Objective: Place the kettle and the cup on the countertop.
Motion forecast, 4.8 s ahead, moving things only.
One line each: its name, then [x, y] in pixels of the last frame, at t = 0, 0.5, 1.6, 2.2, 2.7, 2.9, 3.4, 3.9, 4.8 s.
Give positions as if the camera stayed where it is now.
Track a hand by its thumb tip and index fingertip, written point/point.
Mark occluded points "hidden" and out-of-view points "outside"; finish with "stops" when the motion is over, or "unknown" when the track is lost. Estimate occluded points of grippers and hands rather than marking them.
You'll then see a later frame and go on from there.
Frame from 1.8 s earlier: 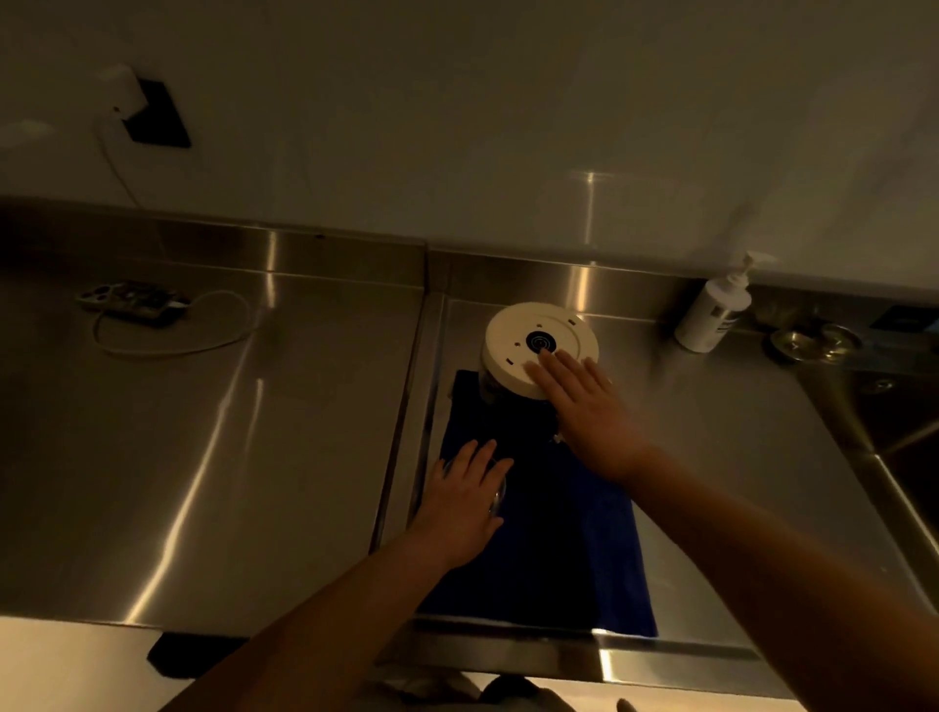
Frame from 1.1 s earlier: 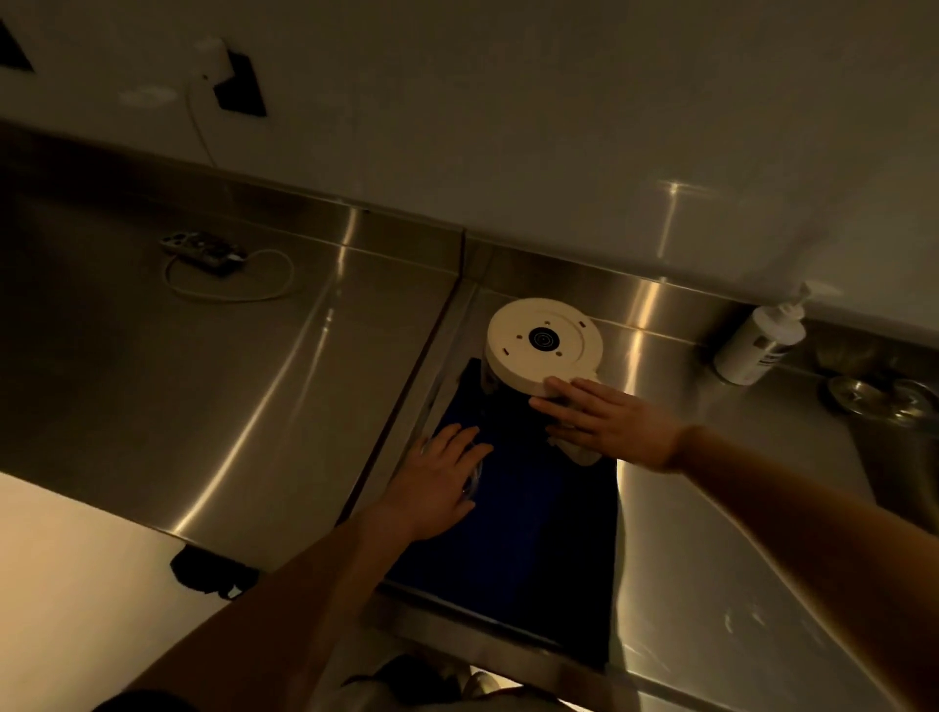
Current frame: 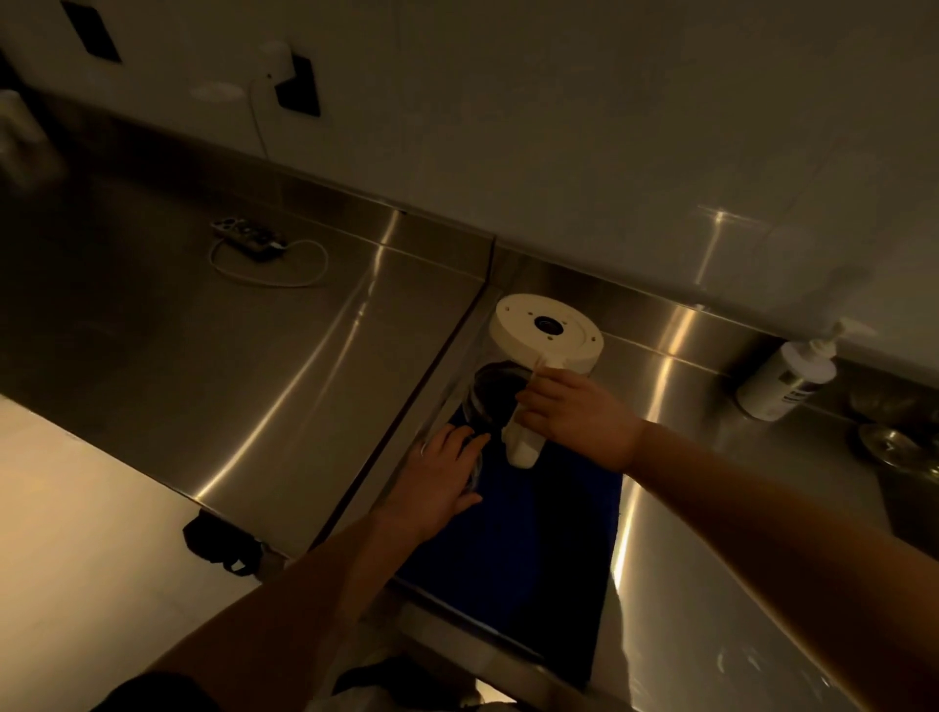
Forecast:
glass kettle with cream handle: [534, 367] [582, 366] [571, 385] [578, 393] [585, 400] [588, 403] [606, 420] [624, 448] [631, 463]
right hand: [569, 433]/[532, 418] [555, 423]/[527, 381] [548, 408]/[541, 375] [552, 416]/[546, 340] [548, 424]/[528, 368] [543, 422]/[537, 402] [553, 443]/[527, 419] [585, 490]/[567, 468] [618, 528]/[576, 504]

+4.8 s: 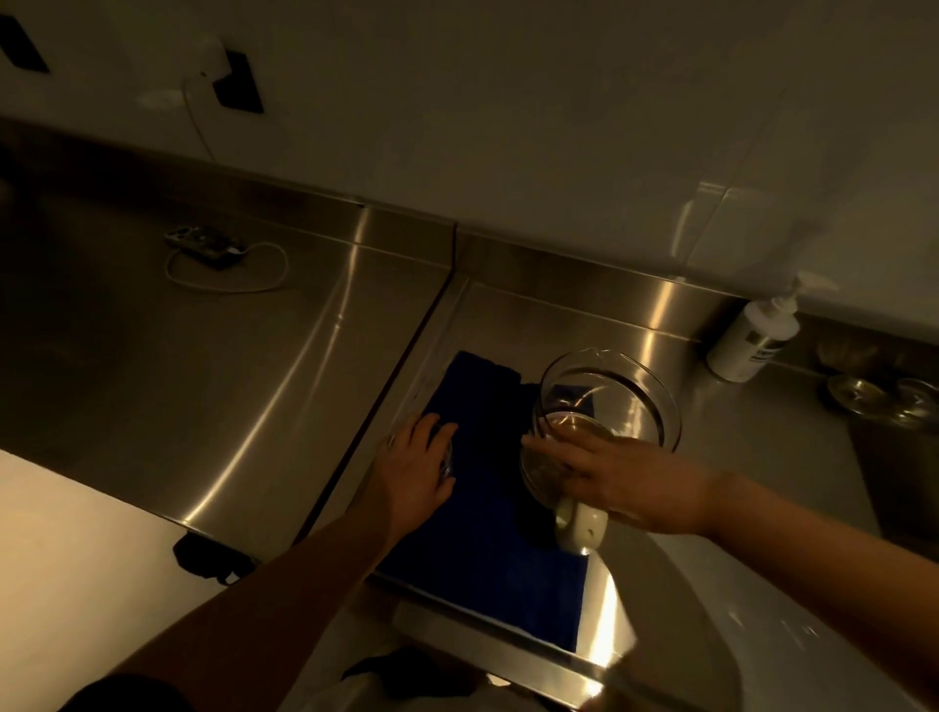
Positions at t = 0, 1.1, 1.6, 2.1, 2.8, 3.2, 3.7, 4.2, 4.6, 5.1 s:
glass kettle with cream handle: [599, 436] [591, 426] [510, 373] [333, 348] [101, 313] [39, 276] [14, 245] [20, 238] [8, 232] [6, 244]
small clear glass cup: [433, 458] [434, 461] [368, 447] [141, 422] outside outside outside outside outside outside
left hand: [452, 476]/[448, 421] [452, 476]/[452, 419] [387, 445]/[388, 389] [153, 424]/[152, 361] outside outside outside outside outside outside
right hand: [589, 502]/[547, 482] [558, 489]/[534, 473] [468, 439]/[441, 424] [246, 412]/[199, 394] outside outside outside outside outside outside

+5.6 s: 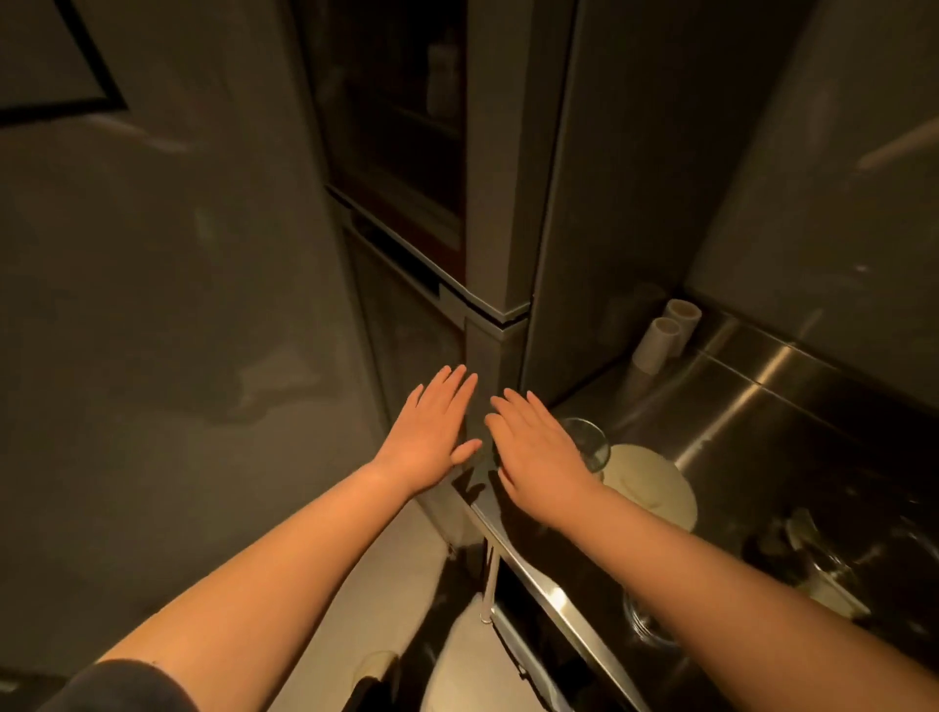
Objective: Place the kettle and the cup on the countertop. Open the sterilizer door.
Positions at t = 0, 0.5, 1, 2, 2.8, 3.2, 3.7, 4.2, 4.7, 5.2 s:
lower sterilizer door: [418, 367] [418, 367] [412, 369] [411, 362] [402, 364] [361, 393] [288, 434] [266, 439] [264, 471] [282, 514]
left hand: [481, 435]/[472, 369] [400, 311]/[414, 265] [404, 304]/[416, 265] [374, 280]/[391, 244] [354, 280]/[365, 248] [294, 333]/[300, 278] [237, 375]/[256, 322] [235, 360]/[280, 336] [229, 410]/[268, 366] [251, 447]/[318, 382]
right hand: [492, 451]/[480, 401] [403, 332]/[404, 280] [405, 324]/[409, 268] [383, 294]/[382, 244] [359, 290]/[358, 252] [317, 341]/[307, 291] [265, 370]/[269, 317] [288, 351]/[307, 323] [290, 381]/[314, 352] [301, 418]/[362, 397]

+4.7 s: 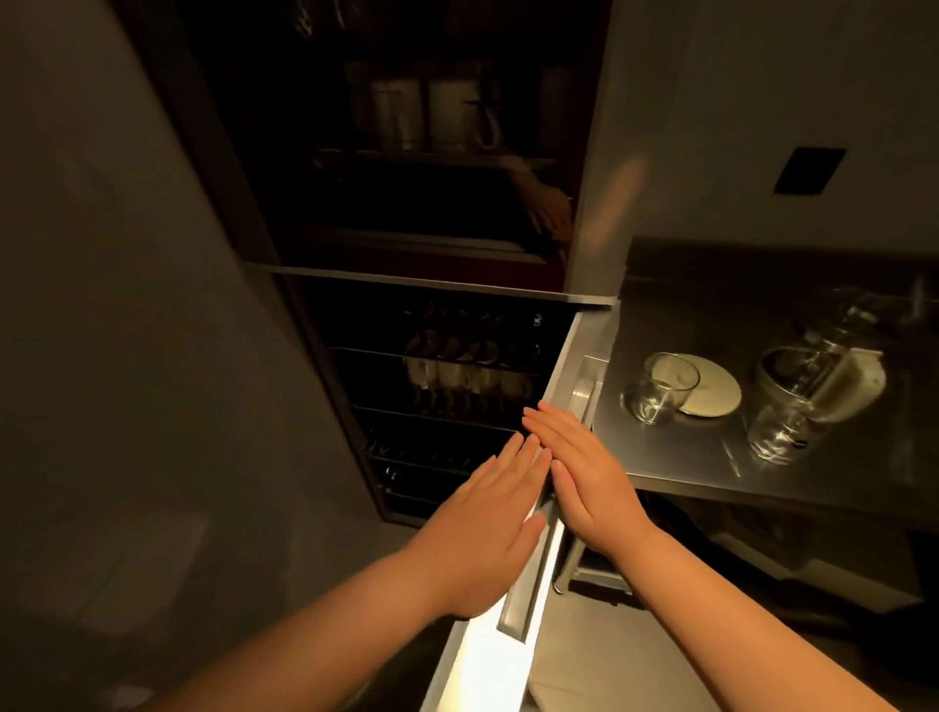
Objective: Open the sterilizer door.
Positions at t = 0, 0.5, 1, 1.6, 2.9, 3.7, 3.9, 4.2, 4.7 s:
clear glass cup with handle: [662, 388] [662, 388] [662, 388] [662, 388] [672, 392] [688, 402] [706, 393] [721, 388] [768, 350]
lower sterilizer door: [531, 565] [594, 577] [582, 565] [565, 561] [585, 446] stops
left hand: [549, 509]/[552, 441] [627, 513]/[614, 420] [591, 440]/[629, 382] [616, 380]/[658, 363] [657, 384]/[707, 368] [678, 398]/[726, 377] [706, 393]/[760, 360] [732, 389]/[782, 340] [720, 381]/[765, 285]
right hand: [546, 449]/[525, 414] [597, 469]/[614, 418] [588, 432]/[617, 402] [605, 404]/[623, 392] [670, 405]/[685, 374] [673, 406]/[706, 375] [674, 403]/[727, 364] [684, 381]/[749, 349] [718, 350]/[810, 307]

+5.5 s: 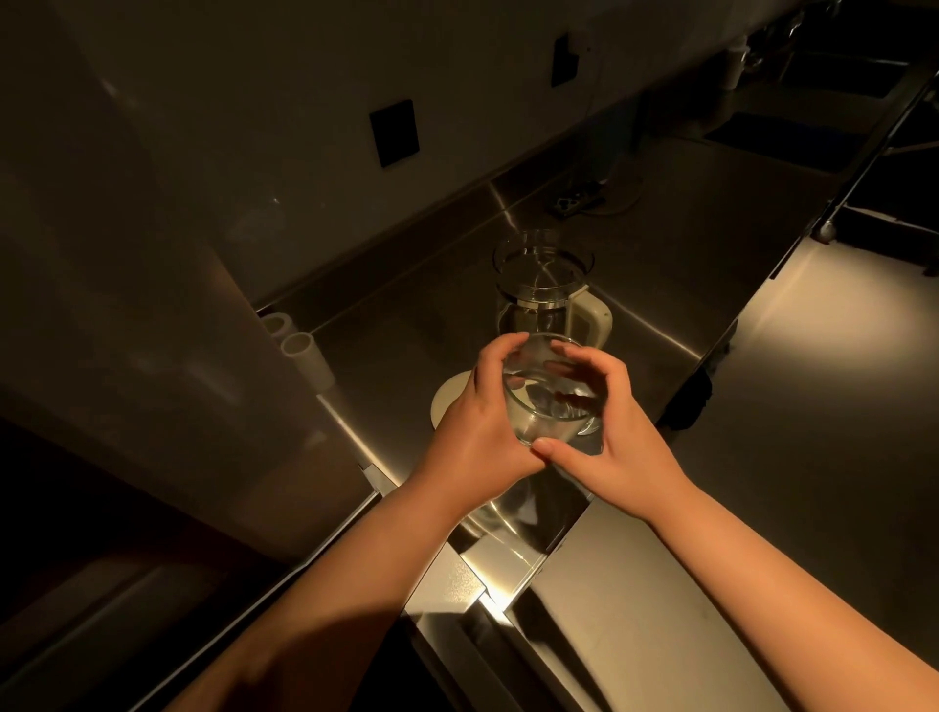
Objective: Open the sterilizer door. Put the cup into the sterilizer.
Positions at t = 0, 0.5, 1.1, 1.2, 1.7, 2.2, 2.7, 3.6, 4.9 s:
small clear glass cup: [584, 411] [584, 411] [581, 390] [580, 391] [581, 392] [611, 376] [627, 457] outside outside
clear glass cup with handle: [550, 389] [539, 380] [530, 378] [530, 377] [528, 377] [525, 379] [511, 460] outside outside
left hand: [562, 446]/[526, 330] [560, 438]/[519, 329] [551, 433]/[507, 327] [551, 431]/[506, 327] [548, 431]/[505, 329] [548, 434]/[504, 324] [556, 527]/[465, 379] outside outside
right hand: [529, 441]/[563, 340] [559, 403]/[583, 348] [553, 405]/[580, 357] [552, 403]/[575, 355] [558, 412]/[568, 361] [585, 397]/[587, 320] [586, 483]/[569, 366] outside outside

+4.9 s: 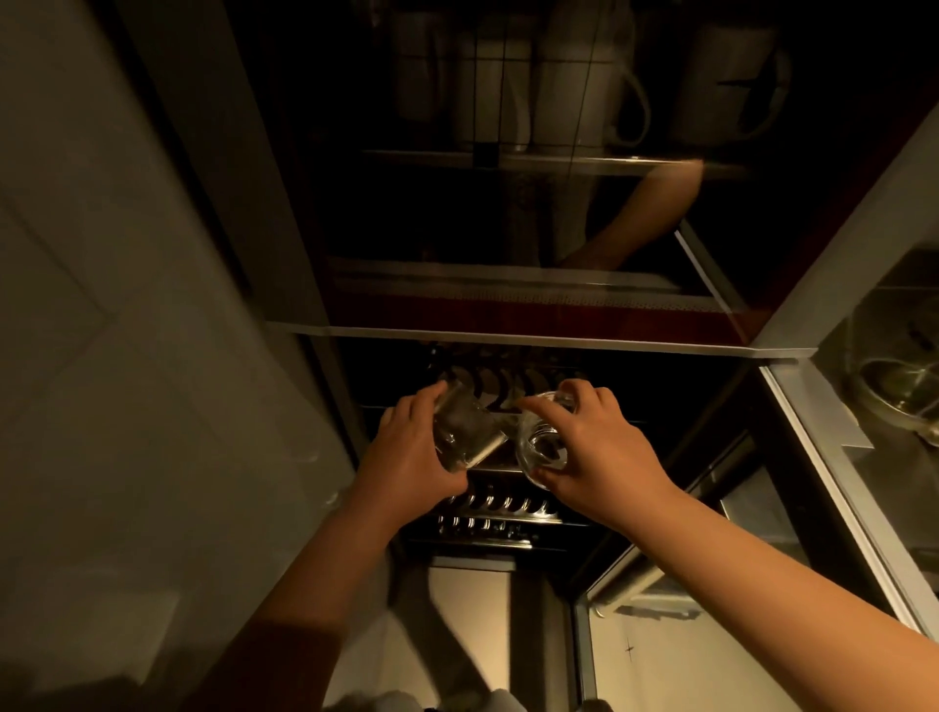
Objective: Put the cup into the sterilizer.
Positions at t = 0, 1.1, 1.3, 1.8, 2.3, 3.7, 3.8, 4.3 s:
small clear glass cup: [547, 437] [531, 413] [529, 412] [528, 411] [521, 403] [528, 408] [528, 409] [524, 415]
clear glass cup with handle: [464, 427] [457, 391] [457, 392] [460, 389] [465, 381] hidden hidden hidden
left hand: [468, 470]/[445, 379] [463, 414]/[459, 376] [460, 413]/[457, 373] [462, 412]/[465, 359] [486, 368]/[483, 382] [470, 377]/[473, 388] [466, 386]/[461, 383] [518, 482]/[493, 405]
right hand: [527, 470]/[520, 387] [511, 438]/[512, 376] [509, 440]/[512, 377] [510, 436]/[512, 377] [503, 426]/[509, 372] [511, 431]/[521, 379] [511, 431]/[523, 379] [504, 435]/[520, 379]

